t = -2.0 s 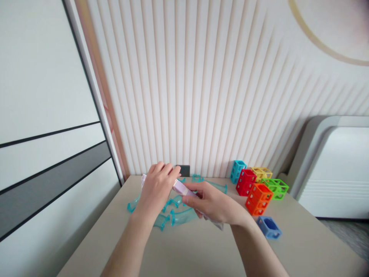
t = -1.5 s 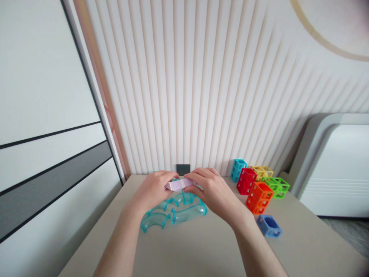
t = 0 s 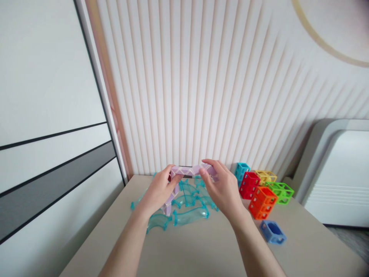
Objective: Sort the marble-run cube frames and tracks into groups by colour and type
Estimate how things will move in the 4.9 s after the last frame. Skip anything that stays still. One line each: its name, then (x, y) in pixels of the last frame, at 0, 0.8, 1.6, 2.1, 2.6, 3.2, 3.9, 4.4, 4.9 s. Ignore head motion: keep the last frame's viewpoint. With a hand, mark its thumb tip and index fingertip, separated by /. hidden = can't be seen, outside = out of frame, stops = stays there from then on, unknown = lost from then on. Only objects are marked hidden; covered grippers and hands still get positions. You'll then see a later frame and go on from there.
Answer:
lilac twist snake puzzle: (187, 170) (188, 164) (193, 179) (189, 182) (173, 187) (175, 186) (163, 192) stops
orange cube frame: (258, 212) (258, 212) (258, 212) (258, 212) (258, 212) (258, 212) (257, 215) (178, 221) (133, 198)
orange cube frame: (262, 204) (262, 204) (262, 204) (262, 204) (262, 204) (262, 204) (258, 205) (182, 211) (189, 180)
orange cube frame: (266, 194) (266, 194) (266, 194) (266, 194) (266, 194) (266, 194) (259, 194) (189, 199) (197, 174)
left hand: (182, 173)/(181, 176) (183, 177)/(185, 170) (188, 186)/(189, 180) (185, 188)/(183, 187) (177, 189)/(176, 195) (165, 187)/(165, 185) (192, 203)/(196, 203) (186, 213)/(181, 195) (139, 191)/(138, 193)
right hand: (200, 168)/(201, 163) (204, 168)/(207, 164) (198, 166)/(200, 183) (191, 183)/(193, 180) (181, 190)/(176, 186) (185, 196)/(183, 189) (258, 201)/(260, 187) (185, 206)/(189, 189) (192, 176)/(197, 172)

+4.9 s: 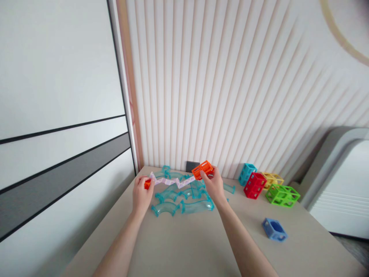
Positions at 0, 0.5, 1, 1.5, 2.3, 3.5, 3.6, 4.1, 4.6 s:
orange cube frame: (199, 173) (190, 180) (183, 185) (174, 190) (163, 185) stops
orange cube frame: (206, 168) (196, 173) (189, 178) (194, 174) (216, 182) stops
periwinkle blue cube frame: (274, 229) (274, 229) (274, 229) (274, 229) (274, 229) (197, 188) (199, 186) (205, 194) (205, 194)
red cube frame: (254, 185) (254, 185) (254, 185) (254, 185) (254, 185) (254, 185) (254, 185) (255, 184) (248, 182)
red cube frame: (258, 178) (258, 178) (258, 178) (258, 178) (258, 178) (258, 178) (258, 178) (258, 178) (251, 174)
left hand: (152, 178)/(151, 181) (153, 182)/(150, 185) (152, 182)/(150, 178) (174, 193)/(174, 181) (164, 185)/(162, 176) (187, 205)/(194, 199) (188, 205)/(195, 200) (192, 212)/(203, 202) (194, 210)/(201, 196)
right hand: (201, 170)/(205, 167) (192, 178)/(195, 172) (185, 186)/(188, 180) (190, 178)/(193, 177) (216, 184)/(219, 178) (195, 191)/(194, 180) (197, 190)/(197, 178) (248, 186)/(267, 181) (245, 187)/(258, 178)

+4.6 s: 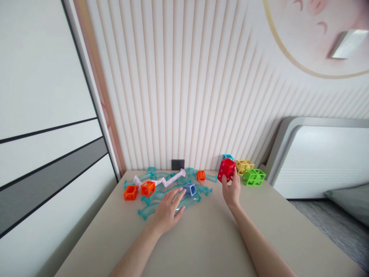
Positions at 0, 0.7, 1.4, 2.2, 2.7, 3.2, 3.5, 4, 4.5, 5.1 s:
red cube frame: (224, 177) (170, 207) (125, 217) (127, 220) stops
red cube frame: (226, 171) (193, 197) (180, 211) (170, 206) (162, 167) (165, 169) (170, 170) (165, 171) stops
red cube frame: (228, 164) (196, 193) (189, 208) (182, 211) (177, 199) (172, 198) stops
green cube frame: (250, 179) (250, 179) (250, 179) (250, 179) (250, 179) (250, 179) (246, 177) (238, 174) (182, 203) (180, 200)
green cube frame: (259, 178) (259, 178) (259, 178) (259, 178) (259, 178) (259, 178) (263, 173) (245, 171) (195, 201) (194, 200)
green cube frame: hidden hidden hidden hidden hidden hidden hidden hidden (195, 188) (193, 214)
left hand: (181, 206)/(186, 191) (173, 211)/(170, 194) (130, 214)/(128, 200) (170, 210)/(173, 197) (161, 170)/(162, 166) (167, 173)/(164, 172) (172, 168)/(172, 166) (187, 202)/(190, 198) (175, 200)/(182, 192) (181, 201)/(178, 194)
right hand: (224, 176)/(234, 167) (199, 200)/(200, 184) (185, 218)/(179, 205) (180, 224)/(179, 200) (171, 202)/(170, 195) (175, 196)/(173, 191) (238, 170)/(243, 163) (238, 169)/(245, 166) (196, 207)/(198, 189) (195, 205)/(193, 195)

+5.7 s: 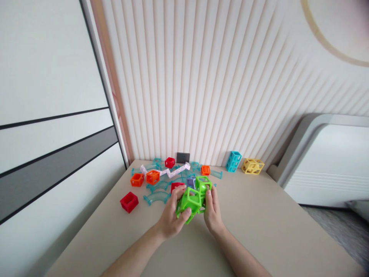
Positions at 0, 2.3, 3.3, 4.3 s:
green cube frame: (192, 200) (125, 189) stops
green cube frame: (184, 212) (145, 212) (144, 217) (144, 217)
green cube frame: (204, 185) (200, 187) (152, 159) hidden
green cube frame: (202, 202) (200, 202) (194, 211) (193, 213)
left hand: (189, 208)/(185, 187) (152, 213)/(155, 200) (153, 162)/(154, 155) (169, 167)/(172, 162)
right hand: (208, 190)/(204, 184) (200, 191)/(200, 182) (185, 214)/(185, 206) (232, 158)/(237, 156)

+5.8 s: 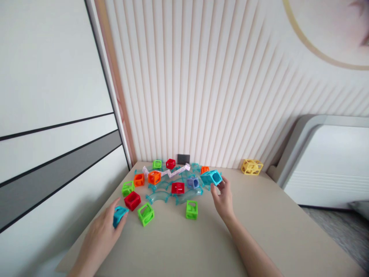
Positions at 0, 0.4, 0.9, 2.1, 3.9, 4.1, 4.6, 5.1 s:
turquoise cube frame: (207, 178) (204, 180) (187, 197) (173, 189) (168, 178) stops
turquoise cube frame: (216, 178) (213, 180) (196, 199) (194, 170) stops
yellow cube frame: (247, 168) (247, 168) (247, 168) (247, 168) (243, 172) (233, 167) (181, 187) (183, 188)
yellow cube frame: (247, 162) (247, 162) (247, 162) (247, 162) (243, 166) (235, 164) (183, 175) (184, 176)
pair of joined yellow cube frames: (257, 166) (257, 166) (257, 166) (257, 166) (252, 167) (243, 166) (192, 184) (195, 183)
left hand: (126, 212)/(121, 198) (128, 211)/(125, 198) (189, 207)/(188, 184) (177, 190)/(173, 178) (193, 212)/(200, 198) (193, 210)/(201, 195) (182, 199)/(173, 178) (178, 192)/(179, 178)
right hand: (211, 184)/(217, 177) (209, 186)/(214, 180) (195, 206)/(199, 194) (172, 185)/(168, 181) (245, 170)/(247, 168) (240, 169)/(242, 170) (192, 196)/(195, 198) (200, 194)/(197, 187)

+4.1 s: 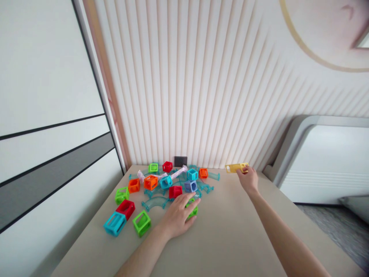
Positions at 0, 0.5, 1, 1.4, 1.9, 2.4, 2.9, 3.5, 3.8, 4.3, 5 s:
yellow cube frame: (232, 168) (180, 193) (182, 194) (179, 202) (172, 209) (170, 221) (166, 224) (166, 224) (166, 224) (166, 224) hidden
yellow cube frame: (234, 165) (182, 181) (183, 182) (184, 185) (184, 190) (184, 192) (185, 193) (175, 202) (139, 161) (140, 165) (142, 159)
pair of joined yellow cube frames: (242, 167) (193, 190) (196, 190) (197, 190) (198, 192) (198, 193) (200, 194) (201, 203) (196, 198) (196, 195) (179, 200)
left hand: (193, 216)/(201, 199) (182, 205)/(172, 183) (177, 198)/(178, 183) (173, 200)/(180, 186) (164, 209)/(177, 195) (158, 224)/(172, 206) (173, 227)/(177, 199) (164, 209)/(180, 188) (138, 164)/(139, 155) (141, 167)/(139, 163) (177, 218)/(181, 192)
right hand: (239, 170)/(240, 171) (192, 201)/(195, 204) (200, 199)/(197, 192) (202, 196)/(200, 188) (204, 196)/(200, 189) (204, 197)/(200, 189) (206, 200)/(202, 191) (208, 212)/(202, 206) (205, 209)/(198, 204) (205, 206)/(198, 202) (187, 197)/(179, 202)

